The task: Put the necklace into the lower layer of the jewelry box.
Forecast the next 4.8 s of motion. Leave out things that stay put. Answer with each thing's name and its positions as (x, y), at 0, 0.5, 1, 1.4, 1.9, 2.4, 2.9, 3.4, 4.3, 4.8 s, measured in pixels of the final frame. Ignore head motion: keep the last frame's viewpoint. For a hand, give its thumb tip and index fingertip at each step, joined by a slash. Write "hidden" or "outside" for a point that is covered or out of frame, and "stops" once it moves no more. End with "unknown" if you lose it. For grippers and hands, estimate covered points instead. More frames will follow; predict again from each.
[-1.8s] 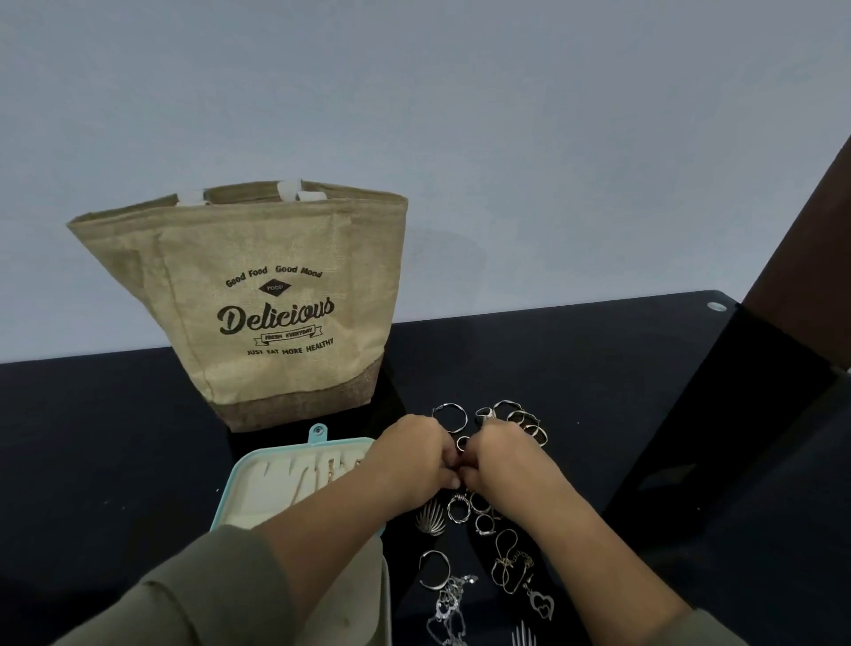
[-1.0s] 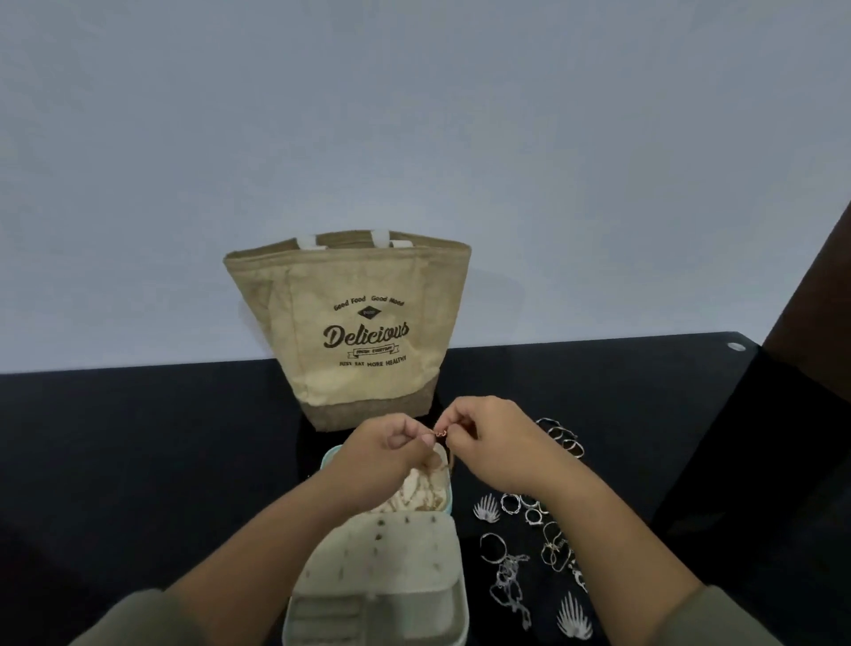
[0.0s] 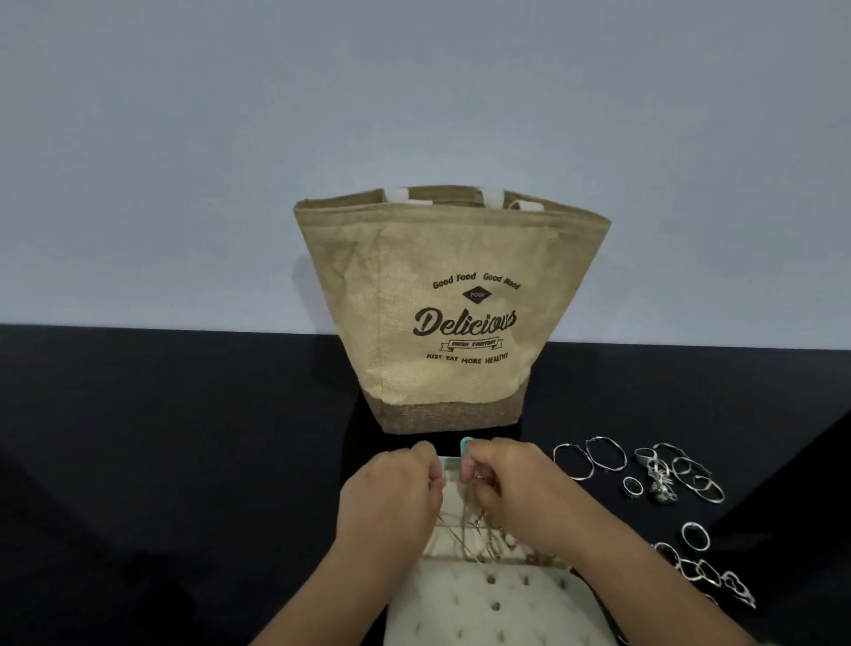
gold chain necklace: (463, 530) (507, 548) (476, 528) (455, 512) (453, 507) (447, 519) (445, 517) (464, 537) (454, 525) (449, 518)
left hand: (450, 459)/(448, 463) (484, 509)/(482, 527) (447, 487)/(448, 484) (443, 461)/(441, 463) (437, 452)/(447, 452) (420, 454)/(429, 461) (419, 472)/(425, 473) (462, 523)/(416, 551) (445, 519)/(445, 499) (631, 532)/(630, 521)
right hand: (476, 481)/(467, 487) (505, 524)/(499, 520) (480, 500)/(477, 498) (460, 471)/(462, 473) (462, 463)/(446, 462) (450, 465)/(466, 478) (457, 488)/(456, 496) (473, 527)/(458, 524) (507, 523)/(479, 519) (656, 536)/(631, 532)

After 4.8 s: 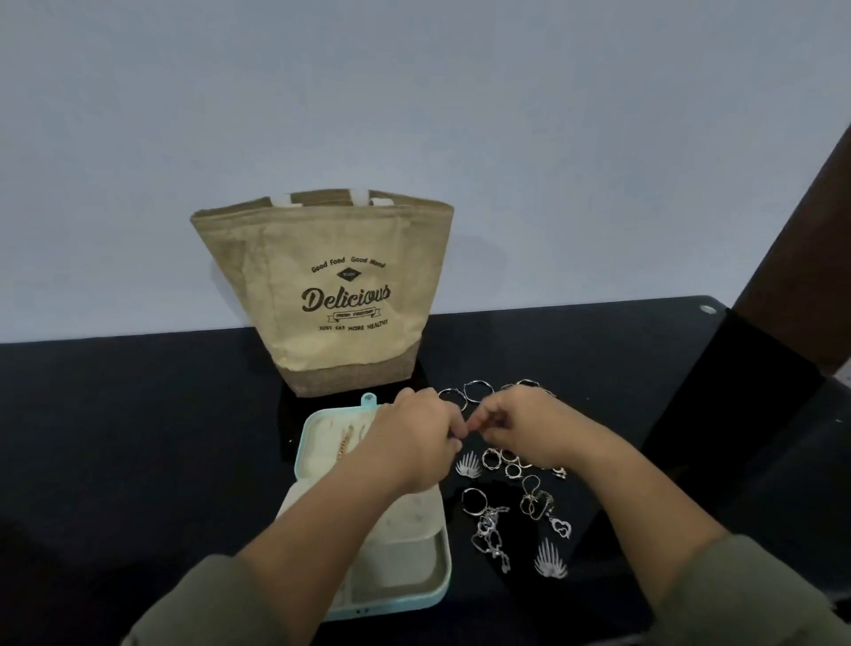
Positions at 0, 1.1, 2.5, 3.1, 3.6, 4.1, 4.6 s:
thin gold necklace: (535, 498) (542, 510) (380, 415) (343, 442) (327, 439) stops
left hand: (462, 432)/(468, 427) (536, 496)/(516, 484) (377, 382)/(383, 403) (296, 429)/(305, 437) (307, 422)/(324, 413) (307, 425)/(321, 417) (307, 433)/(307, 441)
right hand: (484, 434)/(466, 434) (539, 486)/(532, 488) (374, 405)/(385, 425) (348, 420)/(344, 429) (355, 413)/(344, 416) (345, 416)/(333, 424) (340, 429)/(350, 432)

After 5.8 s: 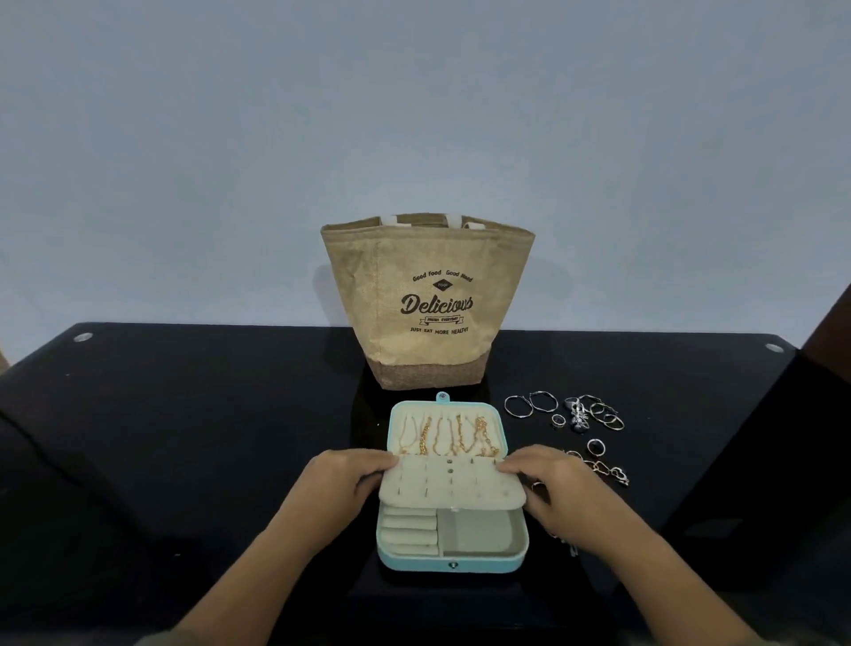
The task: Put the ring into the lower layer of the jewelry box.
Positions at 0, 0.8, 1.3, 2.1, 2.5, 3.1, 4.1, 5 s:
jewelry box earring panel: (451, 482) (450, 421) (448, 423) (445, 428) (440, 429) (442, 429) stops
ornate silver ring: (557, 458) (557, 458) (557, 458) (557, 458) (557, 458) (557, 458) (559, 460) (437, 450)
silver band ring: (573, 456) (573, 456) (573, 456) (573, 456) (573, 456) (573, 456) (575, 457) (476, 458)
left hand: (384, 477)/(400, 459) (390, 432)/(397, 433) (392, 425)/(392, 421) (389, 440)/(396, 434) (385, 441)/(394, 431) (386, 440)/(394, 428) (567, 452)/(561, 431) (438, 453)/(443, 437)
right hand: (514, 487)/(493, 465) (500, 429)/(499, 434) (496, 426)/(491, 419) (482, 418)/(471, 396) (448, 418)/(432, 414) (455, 425)/(435, 415) (570, 450)/(565, 433) (465, 467)/(470, 461)

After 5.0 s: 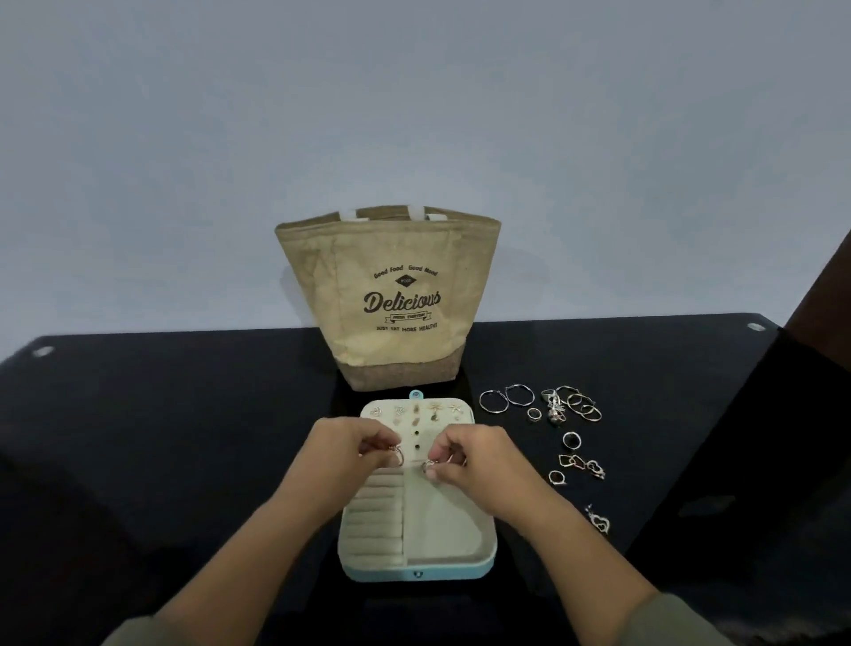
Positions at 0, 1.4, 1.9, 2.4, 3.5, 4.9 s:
ornate silver ring: (396, 456) (364, 483) stops
silver band ring: (436, 462) (383, 485) (378, 483) (379, 482) (388, 483) (388, 483)
thin gold ring: (566, 459) (566, 459) (566, 459) (566, 459) (566, 459) (513, 432)
thin pale gold ring: (580, 462) (580, 462) (580, 462) (580, 462) (575, 463) (540, 455)
left hand: (399, 459)/(404, 442) (351, 483)/(359, 475) (354, 480)/(357, 474) (352, 481)/(356, 474) (570, 448)/(570, 427) (503, 429)/(515, 432)
right hand: (427, 472)/(431, 465) (391, 480)/(389, 488) (389, 478)/(383, 484) (393, 481)/(385, 486) (586, 458)/(582, 453) (551, 456)/(551, 459)

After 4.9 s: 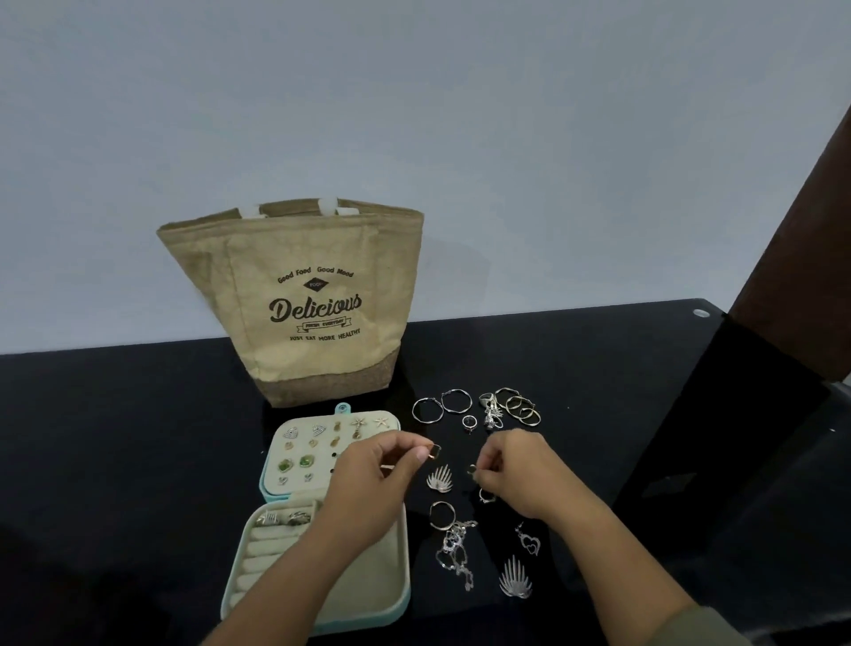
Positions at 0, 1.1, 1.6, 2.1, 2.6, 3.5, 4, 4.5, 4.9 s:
thin gold ring: (433, 452) (275, 533) (271, 532) (260, 539) stops
thin pale gold ring: (472, 470) (295, 530) (285, 531) (292, 535) (292, 535) (292, 535) (292, 535) hidden hidden
silver gemstone ring: (487, 495) (487, 495) (487, 495) (487, 495) hidden hidden (483, 480) (434, 456) (422, 465)
left hand: (422, 448)/(434, 451) (272, 522)/(288, 518) (249, 547)/(256, 532) (245, 467)/(271, 468) (444, 476)/(453, 467) (496, 478)/(490, 475) (476, 477)/(489, 472) (422, 445)/(438, 438) (416, 459)/(431, 450)
right hand: (480, 472)/(481, 476) (300, 519)/(283, 531) (293, 517)/(278, 512) (327, 503)/(316, 503) (466, 496)/(457, 492) (524, 481)/(523, 473) (522, 472)/(518, 466) (476, 488)/(465, 479) (435, 494)/(444, 487)

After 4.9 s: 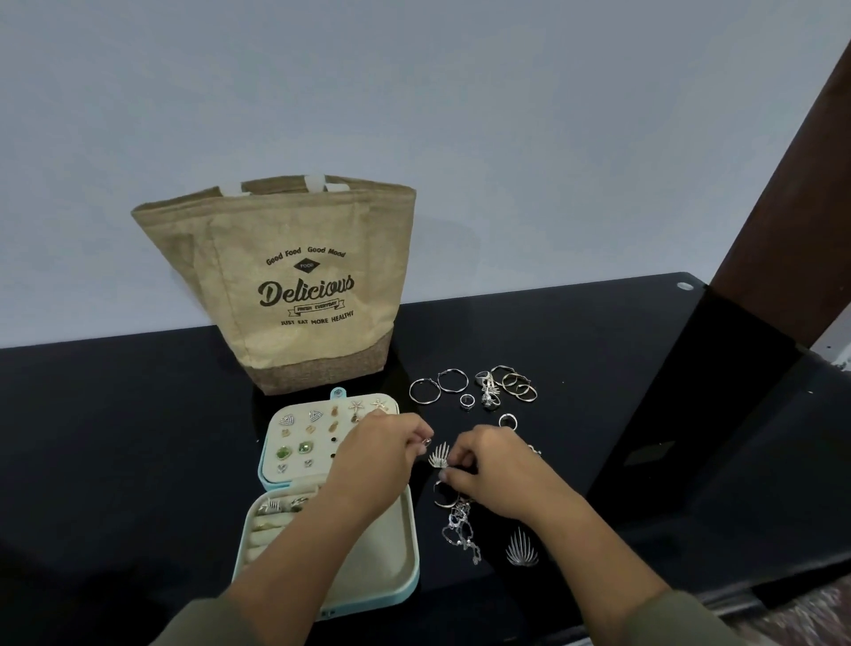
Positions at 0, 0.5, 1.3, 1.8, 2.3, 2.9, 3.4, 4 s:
silver gemstone ring: (425, 444) (442, 403) (291, 512) (246, 542) (263, 543) (259, 546) hidden hidden
small silver ring: (467, 400) (469, 399) (320, 502) (297, 522) (298, 532) (296, 534) hidden hidden
left hand: (419, 438)/(434, 429) (436, 406)/(444, 372) (284, 512)/(300, 507) (241, 529)/(264, 527) (253, 525)/(280, 509) (258, 523)/(279, 509) (296, 480)/(311, 447) (486, 414)/(494, 399)
right hand: (439, 471)/(449, 464) (459, 397)/(459, 386) (317, 503)/(313, 497) (304, 513)/(294, 501) (296, 522)/(293, 518) (294, 530)/(282, 519) (347, 493)/(335, 476) (501, 424)/(495, 413)

